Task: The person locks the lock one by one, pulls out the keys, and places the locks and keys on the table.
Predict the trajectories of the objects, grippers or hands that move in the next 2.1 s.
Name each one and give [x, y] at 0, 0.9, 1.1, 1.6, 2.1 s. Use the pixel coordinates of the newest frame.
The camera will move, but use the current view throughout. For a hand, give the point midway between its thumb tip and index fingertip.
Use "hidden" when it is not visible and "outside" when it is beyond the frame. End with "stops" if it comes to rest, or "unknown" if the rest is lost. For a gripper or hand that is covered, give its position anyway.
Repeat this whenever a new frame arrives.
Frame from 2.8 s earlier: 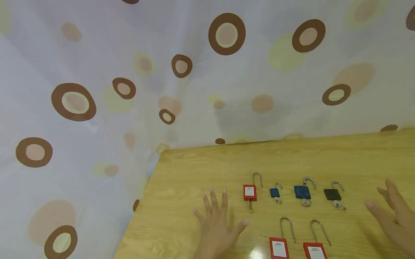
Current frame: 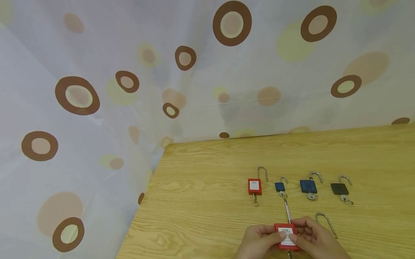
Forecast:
left hand: [287, 227] [290, 230] [292, 232] [293, 233] [291, 230]
right hand: [291, 223] [297, 214] [294, 204] [286, 200] [286, 199]

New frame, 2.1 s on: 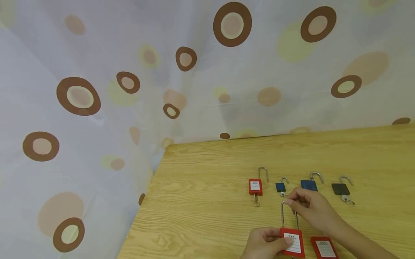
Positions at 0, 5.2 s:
large red padlock: [292, 242] [284, 230]
left hand: [292, 230] [284, 219]

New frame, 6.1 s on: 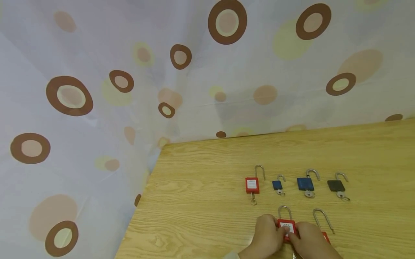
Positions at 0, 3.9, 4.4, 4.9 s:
large red padlock: [287, 229] [294, 224] stops
large red padlock: [325, 237] [317, 230] [313, 230] [325, 241]
left hand: [289, 225] [314, 221] [315, 221] [324, 231]
right hand: [291, 231] [318, 223] [316, 222] [318, 198]

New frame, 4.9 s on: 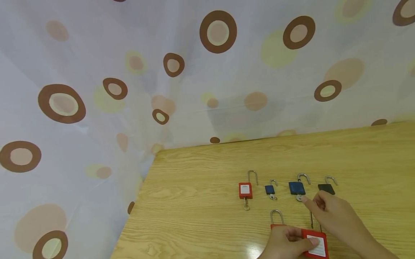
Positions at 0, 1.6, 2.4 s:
large red padlock: [315, 244] [308, 239] [296, 219]
left hand: [315, 234] [307, 226] [296, 210]
right hand: [308, 201] [298, 202] unknown

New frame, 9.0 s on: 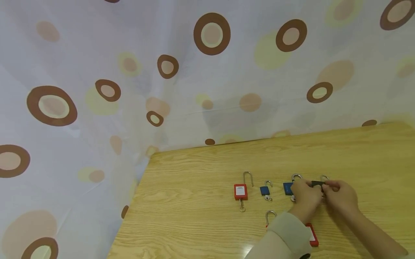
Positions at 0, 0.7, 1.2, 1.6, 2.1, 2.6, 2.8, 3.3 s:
black padlock with key: [318, 186] [298, 197] [290, 216] [290, 220] [295, 226] stops
left hand: [316, 183] [300, 192] [295, 209] [293, 212] [299, 218] [296, 215] stops
right hand: [325, 182] [303, 193] [296, 209] [295, 209] [291, 202] [292, 202] [292, 203] [292, 205]

